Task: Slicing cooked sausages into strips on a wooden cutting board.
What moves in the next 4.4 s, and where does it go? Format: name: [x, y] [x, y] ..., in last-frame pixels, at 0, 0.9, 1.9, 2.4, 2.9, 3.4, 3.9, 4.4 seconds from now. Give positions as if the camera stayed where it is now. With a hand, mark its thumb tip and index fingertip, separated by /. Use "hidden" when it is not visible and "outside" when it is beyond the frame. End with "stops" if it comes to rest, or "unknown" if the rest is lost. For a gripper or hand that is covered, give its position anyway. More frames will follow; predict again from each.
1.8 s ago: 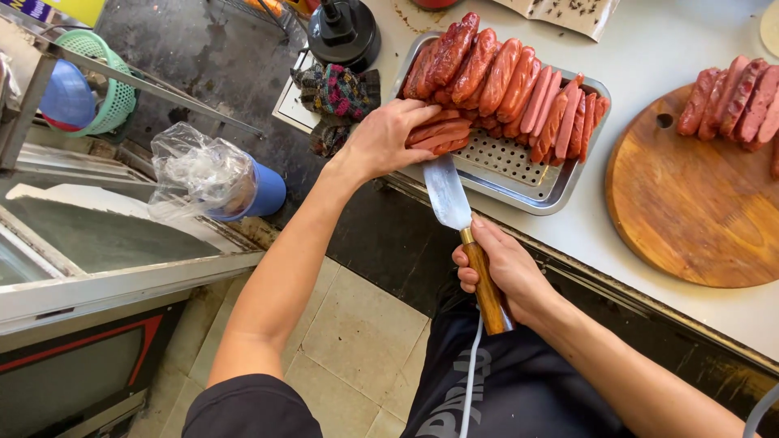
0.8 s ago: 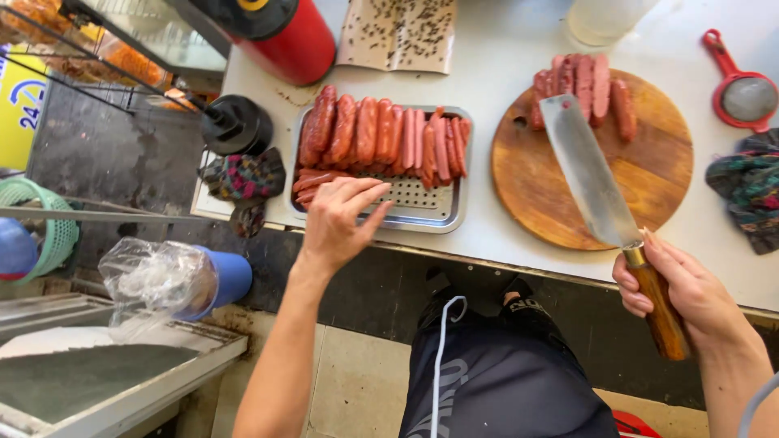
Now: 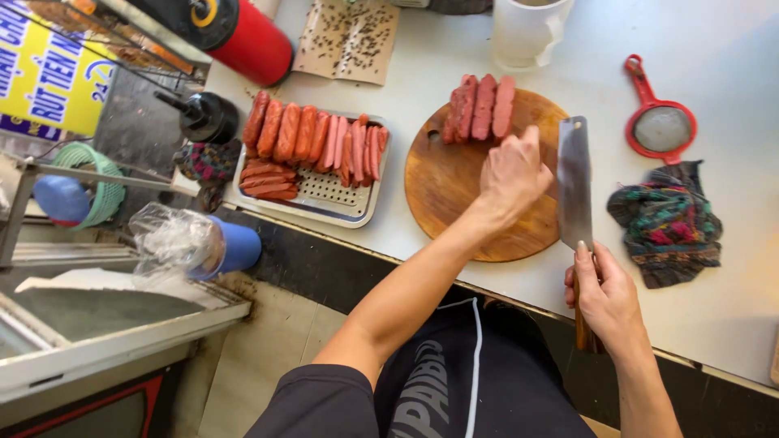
cleaver with wooden handle: [576, 219] [553, 229] [543, 237] [543, 221] [558, 213] [554, 228] [559, 229] [552, 234]
red sausage half: hidden [543, 196] [539, 194] [538, 191] [539, 194] [550, 192] [553, 186] [563, 191]
red sausage half: [503, 107] [503, 107] [503, 107] [503, 107] [503, 107] [503, 107] [503, 107] [540, 96]
left hand: [539, 160]/[530, 145] [532, 225]/[544, 183] [526, 223]/[541, 181] [522, 221]/[539, 180] [526, 220]/[537, 180] [542, 223]/[543, 176] [542, 215]/[554, 172] [533, 99]/[534, 78]
right hand: [576, 248]/[562, 251] [550, 267]/[562, 255] [539, 280]/[550, 268] [537, 257]/[547, 249] [549, 253]/[560, 245] [546, 269]/[557, 255] [551, 272]/[562, 266] [548, 277]/[555, 269]

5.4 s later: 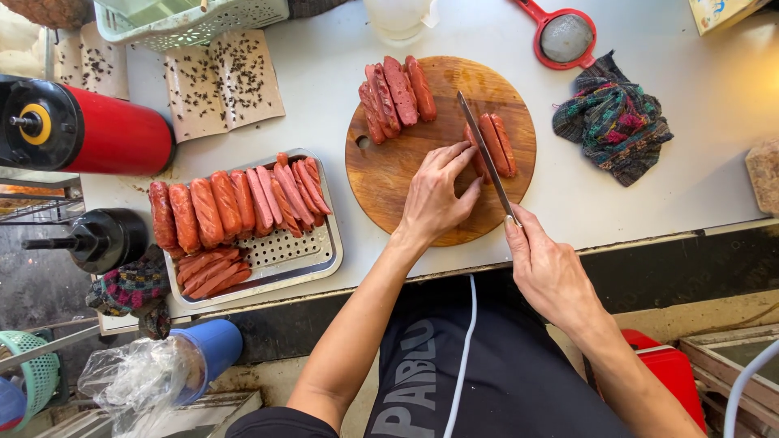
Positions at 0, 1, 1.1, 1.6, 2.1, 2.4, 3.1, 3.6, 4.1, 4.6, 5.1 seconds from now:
cleaver with wooden handle: [498, 185] [490, 173] [501, 174] [480, 175] [499, 181] [494, 183] [486, 181] [488, 191] [480, 178] [482, 170] [482, 181]
red sausage half: [476, 152] [470, 147] [463, 142] [484, 133] [484, 133] [484, 133] [484, 133] [484, 133] [484, 133] hidden hidden
red sausage half: [421, 89] [421, 89] [421, 89] [440, 98] [460, 108] [470, 158] [464, 150] [462, 150] [452, 140] [487, 126] [487, 126]
red sausage half: [400, 91] [400, 91] [400, 91] [400, 91] [400, 91] [400, 91] [400, 91] [400, 91] [400, 91] [400, 91] [424, 107]
left hand: [478, 183]/[475, 145] [479, 178]/[466, 145] [474, 168]/[460, 135] [421, 79]/[409, 60] [470, 103]/[447, 98] [472, 168]/[462, 150] [470, 182]/[463, 142] [466, 181]/[462, 145] [460, 174]/[446, 139] [426, 117]/[413, 111] [432, 139]/[425, 136]
right hand: [511, 225]/[514, 207] [505, 215]/[508, 198] [512, 214]/[513, 198] [500, 217]/[500, 197] [511, 219]/[510, 212] [513, 224]/[514, 206] [500, 221]/[506, 203] [501, 228]/[505, 214] [496, 216]/[497, 198] [497, 212]/[501, 191] [500, 223]/[501, 203]

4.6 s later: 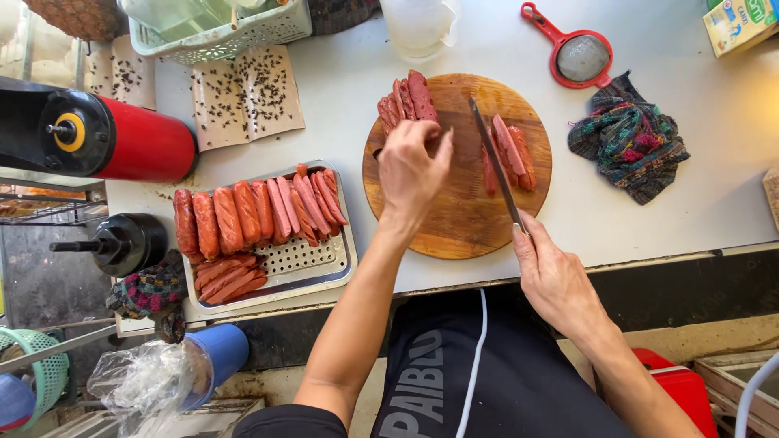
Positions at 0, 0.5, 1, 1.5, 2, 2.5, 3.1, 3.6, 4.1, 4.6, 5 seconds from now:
cleaver with wooden handle: [504, 190] [503, 200] [499, 208] [492, 208] [490, 208] [494, 214] [491, 209] [495, 214] [497, 223] [487, 207] [502, 210]
red sausage half: [421, 96] [450, 129] [468, 174] [472, 179] [470, 177] [468, 175] [471, 181] [474, 184] [472, 184] [471, 184] [467, 179]
left hand: [449, 136]/[436, 130] [455, 157]/[447, 154] [479, 201]/[467, 183] [471, 199]/[462, 162] [470, 197]/[462, 159] [469, 197]/[460, 159] [472, 205]/[462, 168] [474, 210]/[460, 175] [474, 212]/[463, 174] [472, 212]/[462, 177] [475, 207]/[460, 170]
right hand: [519, 232]/[522, 211] [521, 243]/[521, 222] [514, 249]/[517, 229] [509, 249]/[512, 228] [506, 249]/[511, 225] [511, 254]/[513, 230] [507, 248]/[510, 224] [514, 258]/[516, 233] [515, 267]/[517, 242] [504, 251]/[509, 228] [520, 253]/[523, 234]

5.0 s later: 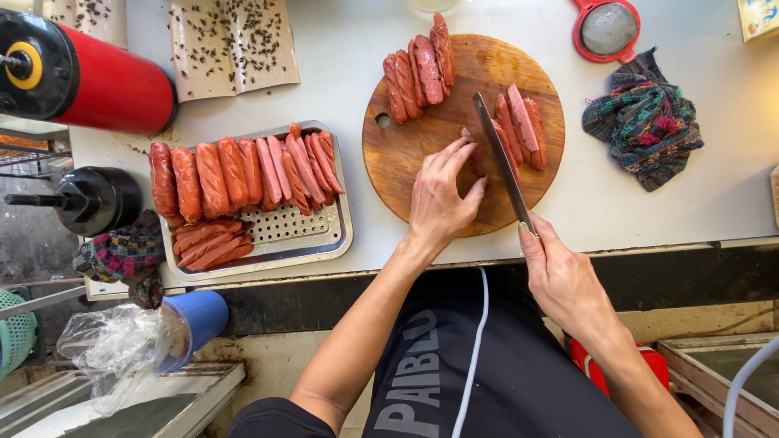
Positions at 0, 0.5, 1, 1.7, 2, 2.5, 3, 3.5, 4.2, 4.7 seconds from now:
cleaver with wooden handle: [511, 187] [502, 203] [508, 190] [499, 195] [508, 215] [494, 192] [502, 190] [507, 190] [561, 191] [618, 235]
red sausage half: [476, 152] [501, 152] [501, 152] [501, 152] [501, 152] [501, 152] [501, 152] hidden hidden hidden
red sausage half: [443, 50] [466, 21] [483, 147] [478, 162] [480, 160] [473, 157] [458, 141] [489, 139] hidden hidden
left hand: [483, 182]/[471, 142] [467, 27]/[447, 24] [470, 139]/[461, 125] [478, 194]/[472, 151] [478, 194]/[471, 151] [475, 191]/[470, 154] [465, 180]/[454, 131] [493, 153]/[477, 132] [517, 150]/[469, 115] [531, 155]/[492, 97]
right hand: [528, 233]/[530, 214] [524, 244]/[521, 223] [522, 232]/[521, 216] [513, 240]/[517, 216] [520, 259]/[524, 235] [507, 232]/[510, 213] [515, 237]/[516, 214] [513, 237]/[523, 198] [575, 241]/[579, 205] [668, 255]/[643, 262]

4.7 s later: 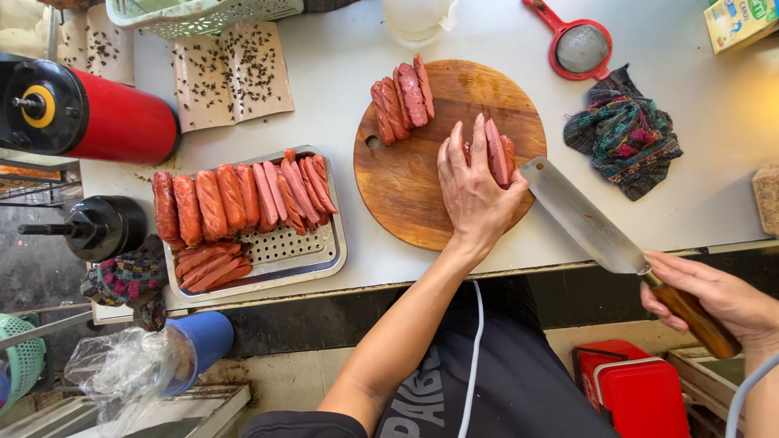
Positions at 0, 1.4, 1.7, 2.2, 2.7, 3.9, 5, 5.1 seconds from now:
cleaver with wooden handle: [609, 243] [412, 286] [338, 301] [398, 282] [505, 199] [522, 184] [506, 187] [508, 190]
bunch of red and pink sausage strips: [493, 153] [340, 254] [273, 259] [270, 251] [278, 247] stops
dark red sausage half: [411, 95] [411, 95] [411, 95] [411, 95] [411, 95] [483, 161] stops
left hand: [516, 169]/[474, 116] [352, 283]/[314, 224] [290, 291]/[265, 259] [267, 283]/[266, 270] [380, 166]/[374, 155] [502, 199]/[495, 177] [488, 187]/[482, 144] [489, 187]/[483, 143]
right hand: [658, 262]/[635, 270] [445, 287]/[443, 298] [361, 303]/[347, 302] [428, 279]/[425, 291] [538, 226]/[515, 230] [526, 236]/[535, 198] [521, 230]/[523, 207] [525, 235]/[526, 215]

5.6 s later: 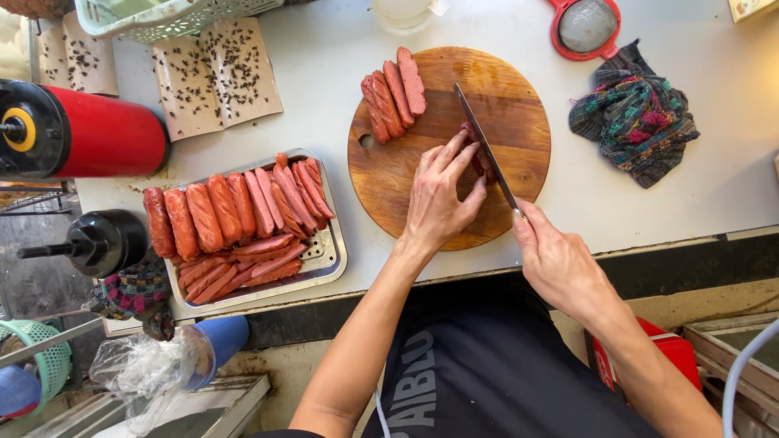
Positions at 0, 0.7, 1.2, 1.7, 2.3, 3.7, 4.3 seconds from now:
cleaver with wooden handle: [499, 178] [495, 183] [505, 203] [490, 177] [499, 192] [497, 184] [500, 190]
dark red sausage half: [481, 153] [474, 161] [468, 163] [457, 167] [496, 153] stops
red sausage half: [410, 82] [410, 82] [410, 82] [410, 82] [418, 74] [475, 153] [467, 149]
left hand: [481, 185]/[474, 143] [480, 184]/[469, 143] [479, 185]/[468, 145] [478, 186]/[465, 147] [424, 61]/[411, 57] [479, 183]/[466, 135] [474, 178]/[463, 136]
right hand: [519, 218]/[517, 199] [516, 229]/[517, 206] [524, 250]/[527, 226] [509, 214]/[510, 196] [522, 235]/[520, 215] [516, 228]/[519, 205] [520, 236]/[524, 215]

